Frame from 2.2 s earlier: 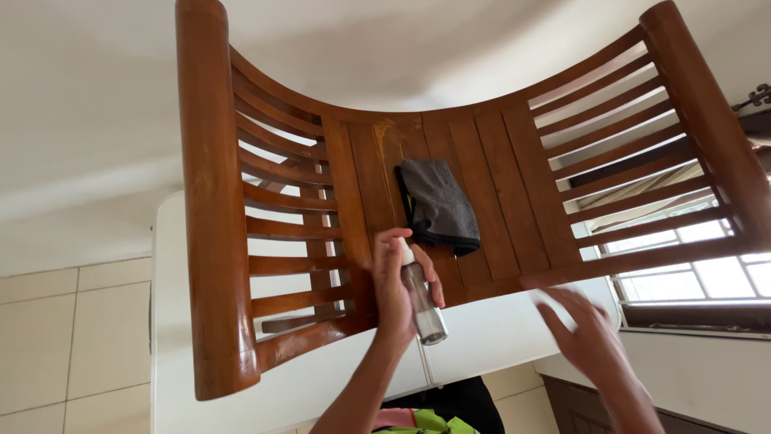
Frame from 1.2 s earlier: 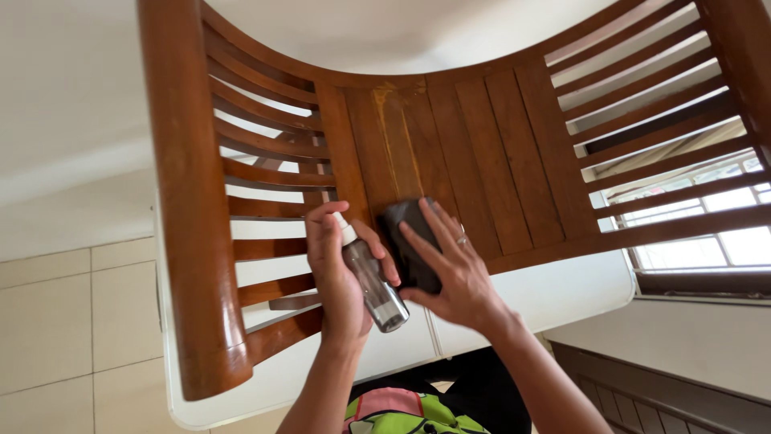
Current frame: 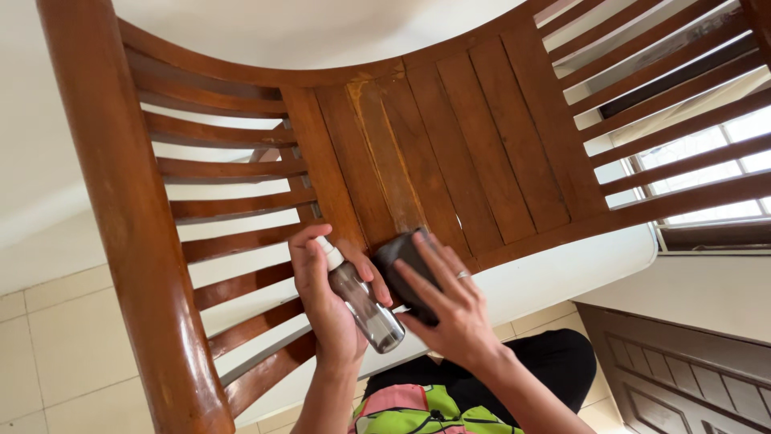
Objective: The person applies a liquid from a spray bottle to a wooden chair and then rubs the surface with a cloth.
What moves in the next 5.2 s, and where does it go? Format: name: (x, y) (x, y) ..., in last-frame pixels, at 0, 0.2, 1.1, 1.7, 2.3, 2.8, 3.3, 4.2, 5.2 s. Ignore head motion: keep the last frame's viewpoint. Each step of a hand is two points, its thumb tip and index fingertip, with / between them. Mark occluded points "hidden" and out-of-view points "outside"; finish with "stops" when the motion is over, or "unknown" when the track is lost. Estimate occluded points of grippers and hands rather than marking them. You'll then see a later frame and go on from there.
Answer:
clear spray bottle with white nozzle: (359, 298) (360, 297) (380, 299) (368, 302) stops
dark gray folded cloth: (407, 269) (405, 269) (482, 228) (431, 259) (398, 150) (439, 265) (376, 154) (452, 266) (408, 87)
left hand: (307, 245)/(330, 231) (309, 244)/(334, 230) (339, 233)/(372, 229) (313, 245)/(348, 231) (313, 242)/(344, 231) (307, 244)/(341, 230) (309, 243)/(343, 231) (309, 242)/(344, 229) (323, 237)/(355, 227)
right hand: (404, 310)/(403, 258) (399, 312)/(389, 264) (488, 259)/(476, 220) (402, 287)/(384, 247) (378, 154)/(362, 116) (421, 293)/(395, 283) (368, 165)/(337, 155) (435, 294)/(407, 292) (388, 88)/(374, 61)

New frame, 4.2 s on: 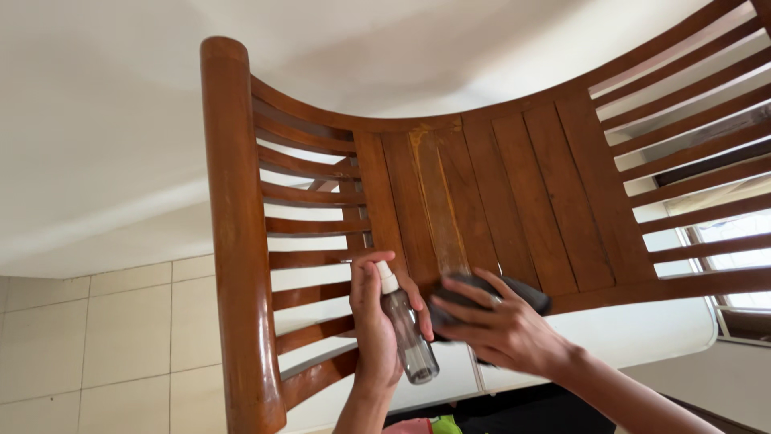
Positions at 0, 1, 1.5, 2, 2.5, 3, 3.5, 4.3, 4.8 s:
dark gray folded cloth: (488, 307) (463, 140) (505, 248) (571, 299) (525, 181) (532, 131) (576, 274) (583, 178) (588, 123)
left hand: (362, 265)/(393, 258) (374, 262)/(402, 258) stops
right hand: (467, 333)/(441, 327) (444, 139)/(434, 115) (485, 258)/(466, 230) (545, 317)/(522, 295) (500, 193)/(480, 167) (504, 136)/(498, 107) (546, 282)/(534, 243) (549, 188)/(533, 159) (556, 126)/(550, 103)

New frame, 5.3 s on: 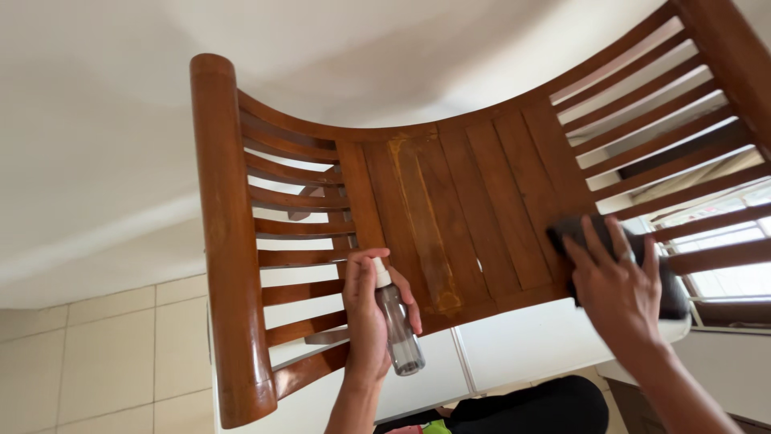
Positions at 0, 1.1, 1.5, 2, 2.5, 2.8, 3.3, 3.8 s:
dark gray folded cloth: (616, 266) (445, 267) (421, 225) (467, 304) (413, 169) (408, 141) (449, 197) (512, 299)
left hand: (362, 259)/(391, 256) (355, 259)/(383, 254) (344, 263)/(376, 255) (337, 265)/(369, 255) (348, 262)/(373, 254) stops
right hand: (574, 268)/(565, 237) (432, 276)/(409, 252) (413, 235)/(385, 217) (447, 328)/(429, 328) (407, 179)/(374, 170) (399, 145)/(378, 125) (432, 208)/(411, 178) (496, 325)/(468, 313)

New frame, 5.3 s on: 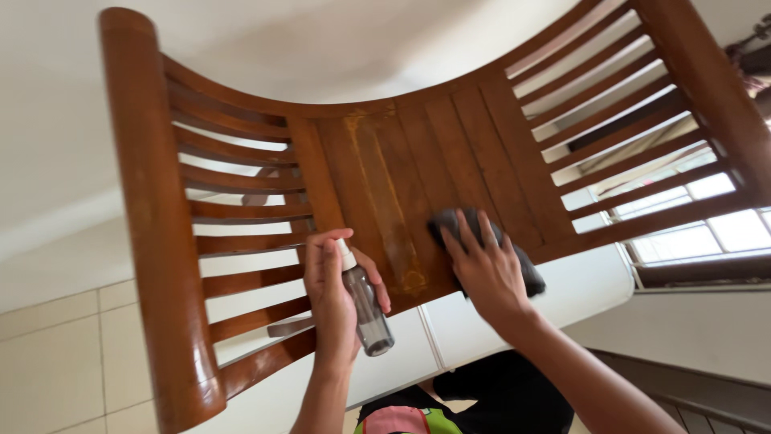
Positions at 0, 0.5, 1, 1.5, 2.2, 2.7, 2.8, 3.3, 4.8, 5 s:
clear spray bottle with white nozzle: (364, 300) (382, 305) (464, 297) (426, 283) (405, 274) (406, 272) (406, 273) (407, 275) (400, 282) (400, 282)
dark gray folded cloth: (484, 253) (524, 282) (524, 280) (520, 283) (496, 244) (450, 140) (448, 120) (502, 208) (562, 183) (586, 241)
left hand: (324, 241)/(351, 237) (367, 250)/(396, 247) (472, 231)/(488, 237) (420, 232)/(443, 233) (372, 223)/(401, 223) (375, 222)/(402, 222) (375, 222)/(403, 222) (375, 223)/(402, 222) (366, 228)/(394, 226) (364, 228)/(393, 226)
right hand: (458, 259)/(449, 226) (499, 290)/(483, 265) (501, 284)/(484, 265) (497, 289)/(484, 268) (476, 258)/(457, 231) (430, 150)/(408, 128) (427, 129)/(409, 105) (480, 220)/(459, 193) (534, 196)/(517, 167) (543, 256)/(533, 226)

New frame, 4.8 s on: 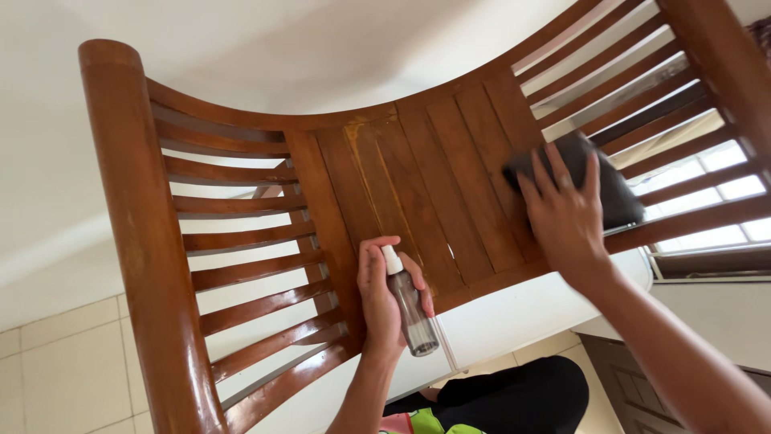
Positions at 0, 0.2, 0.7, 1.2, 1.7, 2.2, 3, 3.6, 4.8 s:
clear spray bottle with white nozzle: (407, 304) (408, 304) (402, 309) (402, 308) (313, 376) (307, 378) (302, 369) (307, 365) (396, 301)
dark gray folded cloth: (576, 187) (603, 249) (507, 307) (487, 306) (517, 291) (404, 329) (342, 171) (369, 163) (405, 138)
left hand: (370, 249)/(399, 244) (368, 249)/(398, 245) (362, 254)/(392, 248) (358, 254)/(388, 247) (255, 320)/(294, 299) (231, 325)/(273, 300) (238, 312)/(282, 290) (239, 313)/(284, 288) (367, 244)/(387, 241)
right hand: (547, 202)/(527, 171) (557, 265)/(546, 234) (491, 325)/(479, 298) (482, 327)/(460, 304) (503, 309)/(484, 288) (384, 360)/(360, 348) (327, 183)/(291, 154) (349, 173)/(322, 143) (381, 157)/(353, 137)

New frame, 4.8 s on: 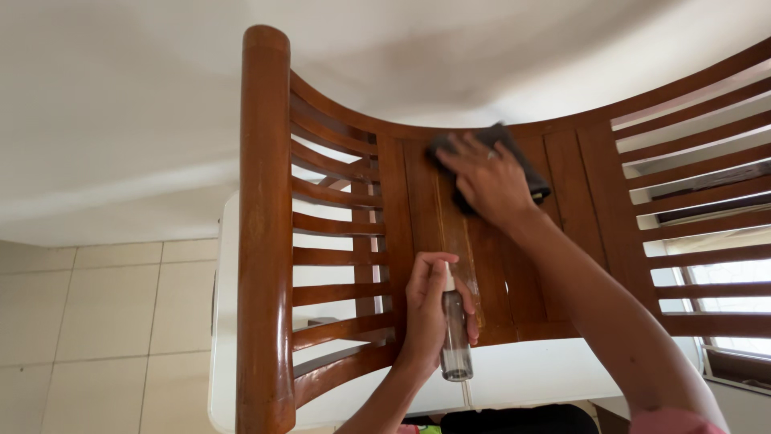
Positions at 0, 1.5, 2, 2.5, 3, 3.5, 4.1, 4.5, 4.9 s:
clear spray bottle with white nozzle: (453, 323) (455, 328) (459, 326) (461, 329) (468, 337) stops
dark gray folded cloth: (489, 169) (572, 266) (547, 156) (577, 172) (639, 338) (651, 282) (605, 145) (643, 188) (680, 340)
left hand: (438, 262)/(456, 263) (435, 264)/(458, 265) (443, 263)/(463, 266) (446, 267)/(466, 268) (456, 274)/(474, 275) (460, 271)/(476, 273) (462, 268)/(477, 270) (465, 272)/(479, 273) (454, 269)/(472, 271)
right hand: (461, 180)/(439, 156) (537, 295)/(511, 272) (511, 168)/(493, 144) (534, 183)/(526, 154) (595, 362)/(573, 327) (597, 290)/(581, 262) (558, 147)/(558, 115) (587, 198)/(589, 164) (624, 342)/(616, 308)

